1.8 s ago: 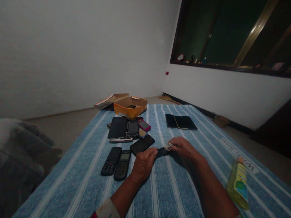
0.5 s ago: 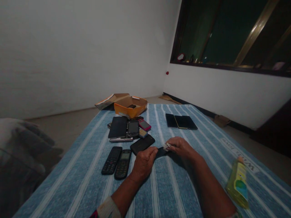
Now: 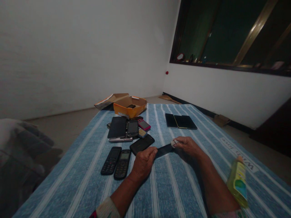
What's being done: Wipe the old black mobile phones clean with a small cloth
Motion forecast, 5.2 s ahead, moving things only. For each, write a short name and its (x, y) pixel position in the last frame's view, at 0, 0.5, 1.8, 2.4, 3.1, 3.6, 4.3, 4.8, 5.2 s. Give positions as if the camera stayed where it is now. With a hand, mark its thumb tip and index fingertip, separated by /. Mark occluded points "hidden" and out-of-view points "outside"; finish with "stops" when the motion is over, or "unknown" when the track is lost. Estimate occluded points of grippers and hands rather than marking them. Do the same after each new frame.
black touchscreen smartphone: (164, 151) (164, 150) (163, 149) (166, 161) (164, 169) (160, 169) (159, 169) (159, 168) (159, 160)
small white cloth: (174, 144) (175, 143) (173, 143) (173, 158) hidden hidden (156, 162) (157, 163) (152, 168)
left hand: (156, 150)/(160, 155) (156, 150)/(159, 155) (153, 151)/(154, 143) (165, 167)/(162, 150) (166, 186)/(162, 148) (162, 193)/(160, 152) (157, 195)/(158, 152) (158, 192)/(157, 152) (155, 182)/(157, 153)
right hand: (174, 145)/(174, 149) (175, 145)/(175, 148) (171, 143)/(172, 147) (173, 159)/(175, 161) (162, 152)/(163, 150) (160, 157)/(160, 157) (157, 171)/(150, 166) (157, 169)/(154, 168) (154, 177)/(148, 173)

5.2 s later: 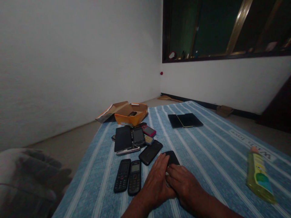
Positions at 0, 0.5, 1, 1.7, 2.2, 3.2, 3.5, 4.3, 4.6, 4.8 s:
black touchscreen smartphone: (172, 165) (172, 161) (172, 162) (172, 172) stops
small white cloth: (167, 175) (168, 179) (169, 172) (168, 166) (167, 166) (168, 160) stops
right hand: (170, 185)/(163, 182) (173, 184)/(161, 175) (172, 182)/(162, 176) (168, 166)/(160, 163) (167, 167)/(161, 166) (171, 166)/(163, 158) (171, 169)/(162, 160) (168, 167)/(160, 164) (168, 164)/(161, 164) (169, 163)/(162, 162)

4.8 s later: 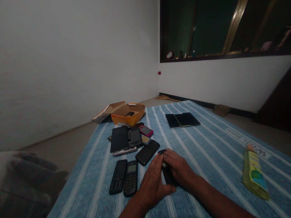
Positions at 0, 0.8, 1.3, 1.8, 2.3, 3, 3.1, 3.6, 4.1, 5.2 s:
black touchscreen smartphone: (168, 170) (167, 170) (167, 169) (167, 167) (167, 164) (169, 161) (169, 162) (169, 157) (168, 160) (167, 160)
small white cloth: (164, 161) (165, 157) (164, 157) (162, 156) (162, 154) (164, 152) (164, 153) (167, 149) (169, 146) (169, 148)
left hand: (170, 189)/(165, 155) (170, 189)/(164, 155) (169, 187)/(162, 152) (168, 184)/(161, 151) (163, 180)/(159, 152) (171, 175)/(162, 150) (171, 175)/(162, 150) (166, 172)/(160, 150) stops
right hand: (165, 163)/(158, 162) (163, 165)/(158, 161) (163, 158)/(159, 160) (164, 160)/(159, 162) (166, 160)/(160, 158) (166, 155)/(162, 158) (165, 157)/(161, 159) (163, 162)/(160, 165) (172, 150)/(168, 152) (171, 154)/(166, 154)

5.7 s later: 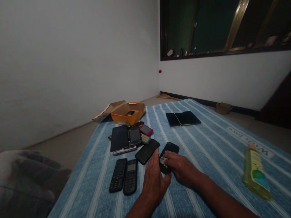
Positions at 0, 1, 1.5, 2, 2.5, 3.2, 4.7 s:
small white cloth: (163, 160) (170, 146) (160, 156) (166, 150) (166, 158) (168, 155) (160, 149)
right hand: (168, 165)/(162, 168) (174, 149)/(169, 152) (162, 160)/(157, 165) (170, 154)/(165, 157) (173, 165)/(163, 164) (174, 162)/(166, 161) (165, 153)/(160, 156)

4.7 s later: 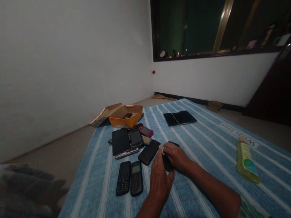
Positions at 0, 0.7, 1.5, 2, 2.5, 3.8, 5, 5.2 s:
small white cloth: (162, 149) (161, 150) (167, 154) (166, 156) (170, 149) (165, 154) (170, 148) (166, 153)
right hand: (167, 152)/(163, 156) (166, 153)/(162, 156) (173, 159)/(166, 160) (173, 162)/(165, 161) (175, 156)/(168, 154) (171, 159)/(164, 159) (175, 154)/(170, 155) (172, 160)/(166, 161)

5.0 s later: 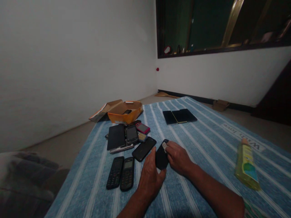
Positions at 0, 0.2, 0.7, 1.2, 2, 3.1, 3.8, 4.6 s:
black touchscreen smartphone: (163, 155) (164, 154) (163, 156) (164, 154) (164, 154) (164, 159) (164, 157) (172, 159)
small white cloth: (165, 147) (159, 152) (165, 145) (159, 154) (161, 152) (164, 146) (166, 147) (168, 144)
left hand: (161, 168)/(156, 148) (161, 169)/(156, 148) (161, 169)/(156, 148) (162, 168)/(156, 149) (162, 169)/(156, 149) (163, 171)/(158, 148) (163, 170)/(158, 148) (173, 182)/(172, 158)
right hand: (169, 153)/(164, 154) (165, 159)/(159, 160) (168, 151)/(164, 152) (165, 160)/(160, 161) (166, 159)/(162, 160) (168, 151)/(164, 153) (169, 154)/(166, 155) (171, 148)/(167, 150)

